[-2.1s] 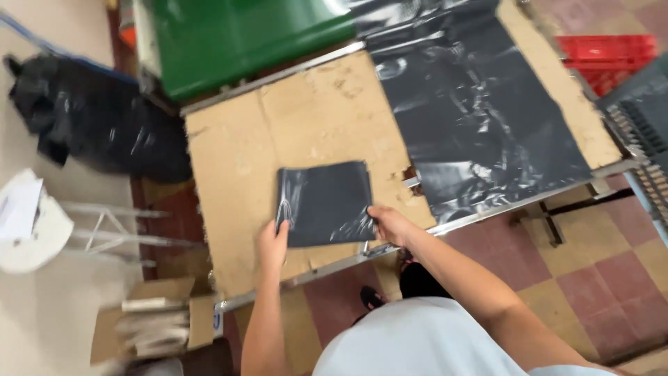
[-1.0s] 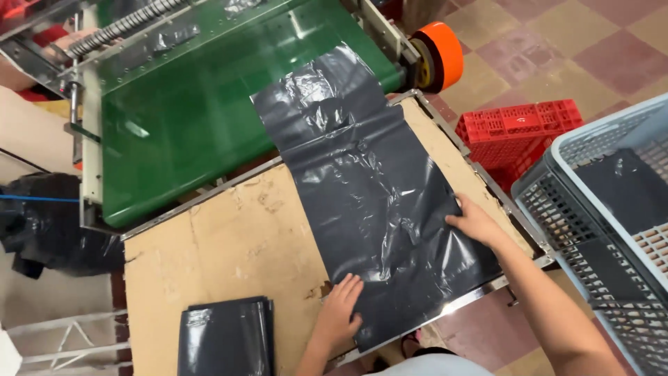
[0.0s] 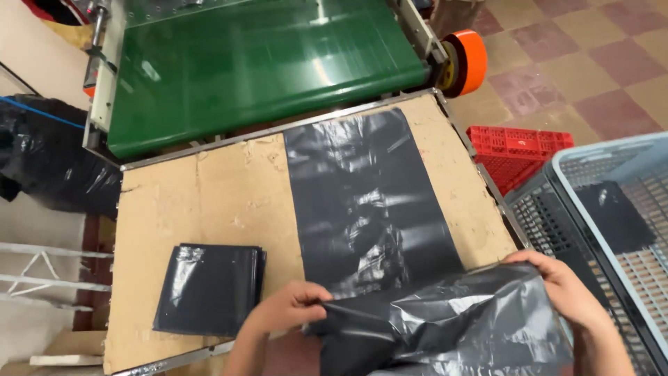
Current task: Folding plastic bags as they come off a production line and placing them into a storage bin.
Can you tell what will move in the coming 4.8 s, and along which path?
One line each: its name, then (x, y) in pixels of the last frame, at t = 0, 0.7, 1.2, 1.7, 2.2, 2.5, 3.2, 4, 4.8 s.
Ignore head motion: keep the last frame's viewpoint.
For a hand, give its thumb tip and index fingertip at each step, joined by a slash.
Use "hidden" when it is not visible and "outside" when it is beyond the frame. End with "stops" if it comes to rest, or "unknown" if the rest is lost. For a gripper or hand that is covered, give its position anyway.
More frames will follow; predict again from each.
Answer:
black plastic bag: (381, 251) (366, 196) (368, 190) (370, 208) (368, 238) (371, 232) (370, 237) (388, 234) (219, 263)
left hand: (328, 309)/(328, 306) (301, 194)/(293, 193) (363, 191)/(350, 173) (320, 172)/(338, 180) (302, 207)/(296, 210) (348, 223)/(335, 203) (359, 297)/(350, 299) (348, 218)/(331, 220) (161, 279)/(153, 282)
right hand: (520, 268)/(502, 259) (406, 156)/(409, 153) (378, 147)/(376, 129) (382, 146)/(380, 139) (428, 262)/(424, 252) (363, 234)/(365, 212) (364, 301)/(357, 278) (429, 259)/(427, 261) (263, 267)/(264, 262)

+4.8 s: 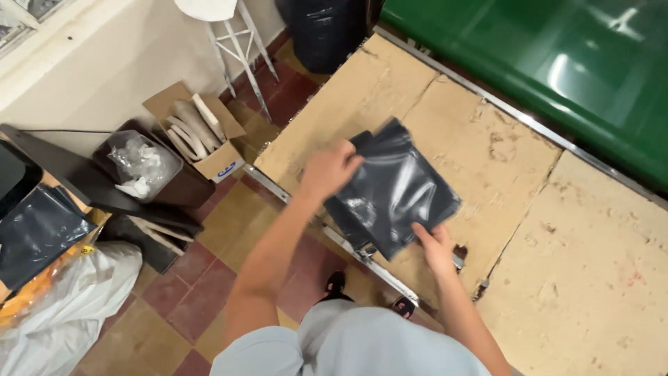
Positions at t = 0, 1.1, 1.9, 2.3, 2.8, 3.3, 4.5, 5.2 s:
black plastic bag: (347, 217) (383, 218) hidden hidden hidden hidden hidden hidden
black plastic bag: (395, 188) (390, 213) outside outside outside outside hidden hidden
left hand: (364, 163)/(352, 156) (385, 188)/(386, 180) outside outside outside outside/(543, 368) (411, 193)/(404, 177) (436, 154)/(428, 153)
right hand: (414, 223)/(416, 220) (414, 222)/(461, 197) outside outside outside outside (521, 290)/(556, 286) (580, 252)/(583, 253)

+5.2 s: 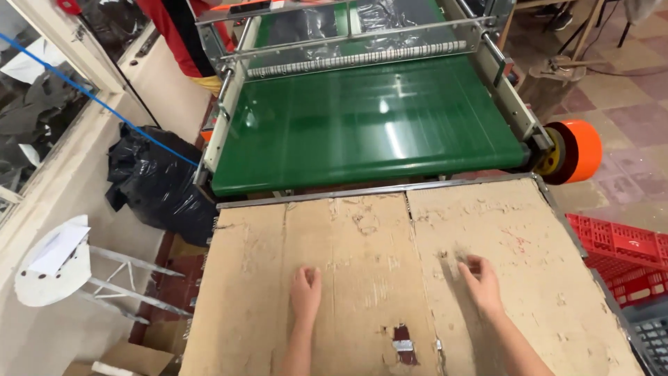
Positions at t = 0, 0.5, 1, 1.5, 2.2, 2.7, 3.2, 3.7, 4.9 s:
black plastic bag: (397, 23) (397, 23) (397, 23) (438, 167) (464, 275) (472, 270) (487, 260) (510, 258) (535, 313)
black plastic bag: (300, 37) (300, 37) (300, 37) (283, 171) (259, 299) (268, 293) (279, 278) stops
left hand: (316, 272)/(312, 273) (322, 210)/(322, 215) (292, 194)/(304, 197) (267, 243)/(266, 246) (280, 340)/(281, 315) outside (379, 349)/(391, 329) (431, 301)/(447, 301) (401, 333)/(418, 307)
right hand: (461, 265)/(467, 261) (456, 211)/(454, 212) (455, 177)/(446, 184) (491, 256)/(489, 252) outside/(363, 354) (415, 310)/(443, 283) (427, 326)/(445, 303) (447, 368)/(454, 365) (638, 305)/(634, 294)

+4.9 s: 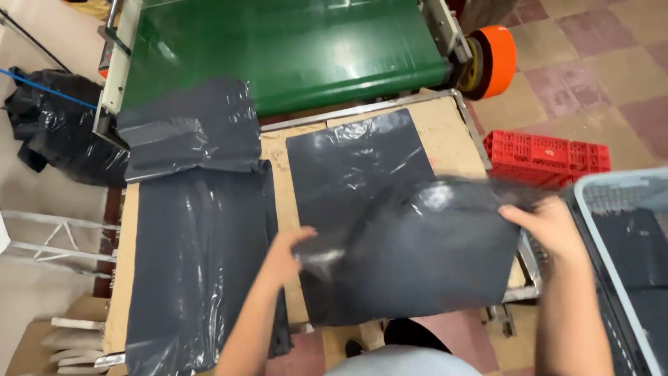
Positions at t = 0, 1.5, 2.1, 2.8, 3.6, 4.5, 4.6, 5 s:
black plastic bag: (402, 230) (373, 248) (395, 251) (425, 239) (419, 244) stops
black plastic bag: (198, 230) (198, 230) (198, 230) (198, 230) (190, 240) outside outside (206, 263)
left hand: (301, 261)/(316, 236) (310, 238)/(297, 232) (396, 313)/(386, 310) (353, 247)/(337, 223) (127, 356)/(126, 369) outside outside (83, 264)/(71, 245)
right hand: (500, 212)/(501, 203) (443, 268)/(436, 259) (377, 322)/(371, 298) (457, 266)/(470, 259) (252, 330)/(271, 335) outside outside (240, 202)/(250, 196)

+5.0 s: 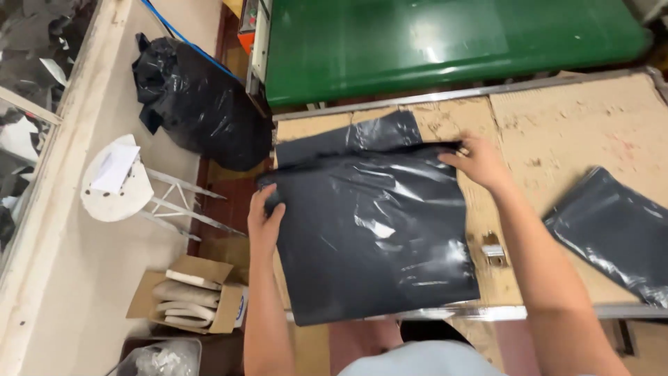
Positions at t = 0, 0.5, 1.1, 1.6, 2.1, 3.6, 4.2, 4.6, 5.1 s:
black plastic bag: (616, 232) (616, 232) (616, 232) (616, 232) (616, 232) (616, 232) (616, 232) (616, 232) (632, 217)
black plastic bag: (371, 225) (371, 206) (365, 236) (358, 245) (359, 245) (557, 286) outside (641, 208) (651, 208)
left hand: (283, 208)/(274, 188) (307, 184)/(292, 166) (282, 187)/(319, 191) (328, 233)/(314, 215) (327, 304)/(318, 274) (498, 284)/(486, 282) (586, 197)/(573, 192) (590, 166)/(564, 176) (609, 181)/(580, 162)
right hand: (438, 161)/(448, 156) (395, 143)/(395, 105) (419, 222)/(412, 217) (372, 253)/(374, 224) (393, 243)/(391, 215) (583, 308)/(564, 280) outside outside outside

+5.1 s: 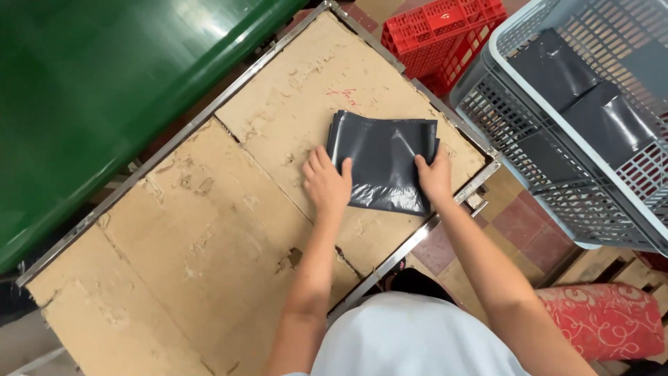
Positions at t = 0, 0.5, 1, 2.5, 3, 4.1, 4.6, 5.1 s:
black plastic bag: (384, 169) (383, 167) (434, 158) hidden hidden hidden hidden hidden
black plastic bag: (383, 164) (385, 162) (451, 146) (562, 99) (586, 129) hidden hidden hidden
left hand: (346, 158)/(319, 150) (351, 162)/(327, 142) (430, 150)/(428, 136) (340, 241)/(332, 238) (253, 310)/(250, 305) (225, 315)/(223, 319) (170, 242)/(172, 242) (122, 213)/(136, 213)
right hand: (416, 154)/(426, 142) (367, 209)/(367, 170) (463, 150)/(457, 107) (604, 85)/(621, 94) (376, 187)/(380, 163) (323, 234)/(327, 211) (288, 163)/(289, 157) (272, 106)/(274, 105)

